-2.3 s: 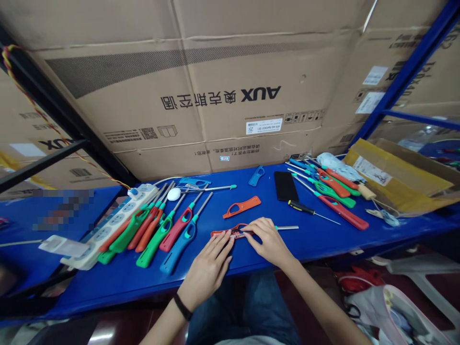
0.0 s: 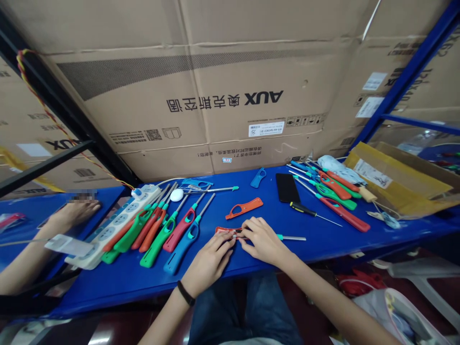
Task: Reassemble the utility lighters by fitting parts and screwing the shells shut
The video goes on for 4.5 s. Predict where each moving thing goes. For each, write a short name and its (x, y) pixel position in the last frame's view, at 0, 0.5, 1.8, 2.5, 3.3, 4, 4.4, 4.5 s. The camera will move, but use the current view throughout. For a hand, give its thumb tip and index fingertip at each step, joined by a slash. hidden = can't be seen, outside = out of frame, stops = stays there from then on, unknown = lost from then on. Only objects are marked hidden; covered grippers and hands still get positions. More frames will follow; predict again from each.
left hand: (231, 252)/(239, 242) (218, 235)/(222, 226) (224, 251)/(229, 233) (196, 191)/(199, 189) (200, 190)/(201, 186) (204, 192)/(210, 188) (202, 192)/(202, 185) (203, 191)/(204, 187)
right hand: (241, 238)/(239, 237) (237, 235)/(235, 232) (241, 262)/(233, 243) (253, 245)/(246, 231) (258, 236)/(250, 228) (274, 226)/(268, 221) stops

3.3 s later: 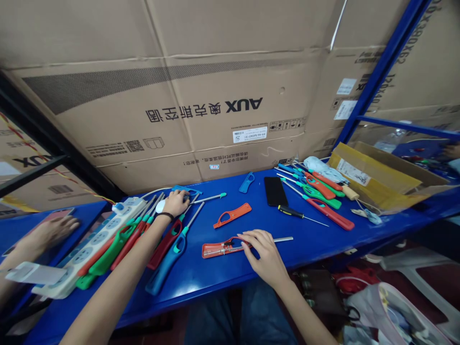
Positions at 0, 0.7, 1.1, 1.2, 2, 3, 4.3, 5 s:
left hand: (188, 199)/(189, 195) (191, 202)/(198, 197) (190, 201)/(190, 195) (191, 200)/(192, 196) (195, 261)/(203, 252) (228, 254)/(232, 244) (222, 255)/(228, 248) (223, 257)/(233, 250)
right hand: (245, 244)/(237, 236) (261, 232)/(255, 228) (260, 233)/(254, 230) (259, 233)/(253, 230) (282, 181)/(282, 180) (239, 252)/(236, 249) (242, 241)/(243, 242) (241, 244)/(242, 246)

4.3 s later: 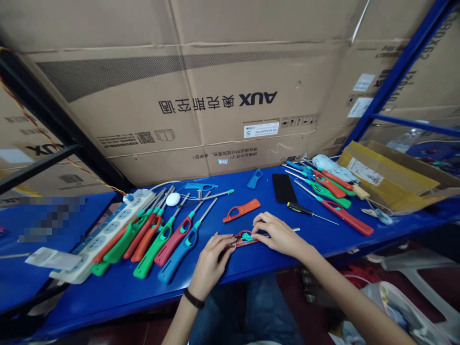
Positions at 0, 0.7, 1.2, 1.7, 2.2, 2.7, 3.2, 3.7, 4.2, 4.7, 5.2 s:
left hand: (233, 248)/(239, 241) (234, 250)/(244, 244) (243, 250)/(244, 245) (240, 248)/(246, 244) (240, 249)/(248, 246) (240, 249)/(246, 249) (238, 250)/(246, 249) (236, 251)/(244, 249) stops
right hand: (253, 235)/(253, 236) (252, 238)/(253, 241) (252, 237)/(253, 239) (253, 238)/(253, 240) (252, 241)/(252, 242) (251, 242)/(250, 244) (250, 241)/(249, 242) (251, 242)/(249, 242) (251, 241)/(248, 243) (252, 241)/(248, 246) (245, 251)/(234, 240)

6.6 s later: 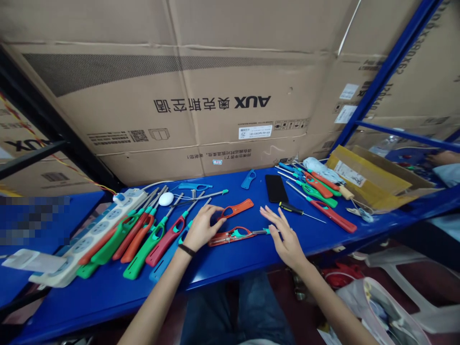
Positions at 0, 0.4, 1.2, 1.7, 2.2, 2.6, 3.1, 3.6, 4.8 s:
orange lighter shell cover: (236, 209) (234, 209) (230, 212) (230, 212) (230, 212) (228, 213) (220, 205) (230, 229) (227, 238)
left hand: (226, 219)/(225, 213) (219, 217)/(214, 216) (244, 241)/(247, 235) (243, 241)/(245, 236) (243, 241)/(245, 230) (241, 247)/(245, 241) (202, 221)/(197, 207) (224, 236)/(228, 220) (220, 249)/(221, 235)
right hand: (269, 226)/(260, 211) (269, 230)/(262, 227) (265, 233)/(252, 234) (262, 234)/(251, 236) (259, 223)/(249, 222) (220, 223)/(215, 208) (209, 200)/(207, 197) (247, 227)/(243, 220) (252, 239)/(243, 237)

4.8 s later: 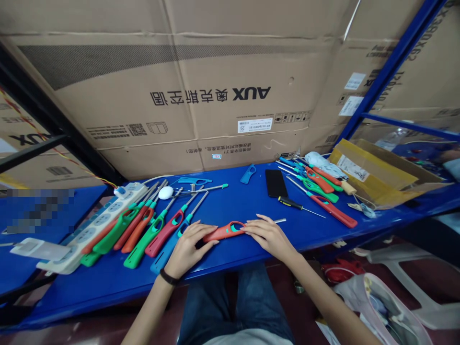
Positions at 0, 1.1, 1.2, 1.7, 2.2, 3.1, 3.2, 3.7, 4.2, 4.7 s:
orange utility lighter body with metal nozzle: (231, 232) (232, 231) (232, 230) (232, 230) (233, 231) (235, 230) (234, 232) (235, 232) (254, 266) (266, 264)
orange lighter shell cover: (224, 231) (225, 230) (225, 230) (226, 229) (226, 230) (229, 231) (228, 232) (229, 233) (249, 273) (263, 273)
small teal lighter trigger: (234, 228) (234, 226) (234, 226) (235, 225) (235, 226) hidden hidden hidden (259, 264) (269, 263)
left hand: (217, 242)/(218, 228) (217, 240)/(220, 226) (217, 241)/(220, 226) (218, 241)/(219, 225) (217, 240)/(220, 226) (218, 240)/(220, 226) (218, 241)/(220, 229) (219, 244)/(221, 236) (251, 285)/(246, 298) (266, 285)/(264, 302)
right hand: (249, 232)/(240, 230) (251, 228)/(242, 227) (251, 229)/(242, 227) (252, 228)/(243, 226) (252, 229)/(243, 228) (246, 231)/(241, 227) (246, 231)/(240, 226) (245, 224)/(244, 225) (249, 232)/(251, 249) (275, 208)/(268, 206)

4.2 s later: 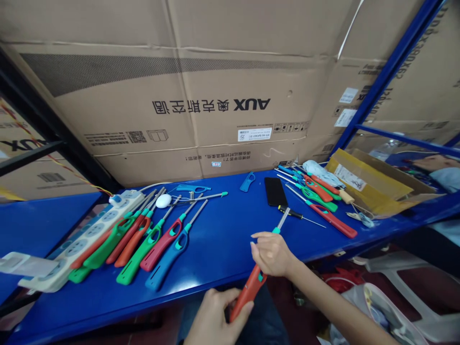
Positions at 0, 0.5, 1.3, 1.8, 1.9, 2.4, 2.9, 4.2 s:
orange utility lighter body with metal nozzle: (254, 280) (267, 278) (260, 271) (257, 272) (257, 271) (245, 257) (238, 233) (238, 233)
orange lighter shell cover: (249, 287) (264, 287) (255, 280) (253, 280) (253, 279) (238, 261) (232, 234) (232, 234)
small teal lighter trigger: (260, 278) (271, 276) (264, 270) (261, 272) (260, 271) (249, 257) (240, 232) (240, 232)
left hand: (253, 302)/(248, 317) (269, 302)/(267, 320) (257, 293)/(257, 307) (254, 293)/(254, 305) (254, 293)/(252, 297) (233, 263)/(230, 277) (212, 229)/(213, 244) (260, 180)/(257, 175)
right hand: (251, 244)/(252, 262) (276, 219)/(268, 216) (264, 232)/(256, 234) (260, 236)/(253, 237) (260, 236)/(252, 237) (277, 226)/(268, 226) (286, 212)/(290, 206) (285, 209)/(284, 205)

